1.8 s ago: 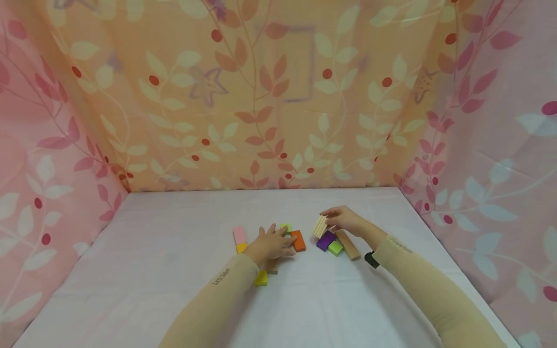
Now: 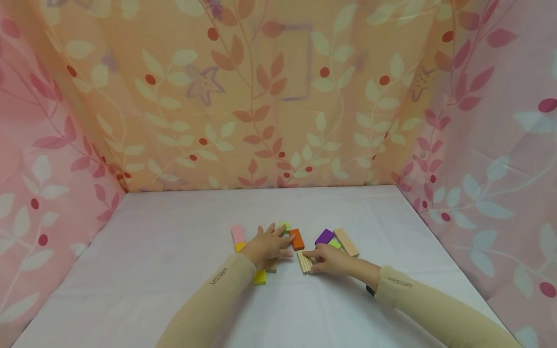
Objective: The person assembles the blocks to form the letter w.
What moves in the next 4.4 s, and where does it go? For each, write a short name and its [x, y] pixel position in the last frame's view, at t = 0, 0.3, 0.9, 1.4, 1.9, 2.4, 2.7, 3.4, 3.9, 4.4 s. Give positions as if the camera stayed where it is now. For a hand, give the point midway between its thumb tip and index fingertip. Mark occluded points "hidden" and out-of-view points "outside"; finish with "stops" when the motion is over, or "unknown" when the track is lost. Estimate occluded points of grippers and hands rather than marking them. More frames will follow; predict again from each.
light green square block: [335, 244] [335, 244] [335, 244] [335, 244] [333, 244] [333, 245] [332, 246] [325, 268] [321, 273] [319, 273]
right hand: [305, 264] [304, 261] [302, 261] [303, 260] [330, 246] [333, 252] [330, 252] [324, 273] [319, 273] [318, 273]

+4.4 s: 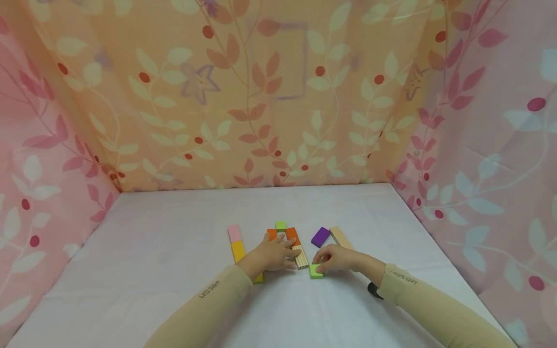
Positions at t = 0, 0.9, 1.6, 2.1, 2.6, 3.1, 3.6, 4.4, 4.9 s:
long plain wooden block: [341, 239] hidden [346, 242] [338, 243] [326, 242] [324, 237] [322, 248] stops
purple block: [320, 237] [320, 237] [320, 237] [320, 237] [316, 230] [320, 222] stops
right hand: [314, 271] [322, 238] [338, 237] [331, 237] [320, 235] [320, 229] [320, 242] [323, 245] [325, 238]

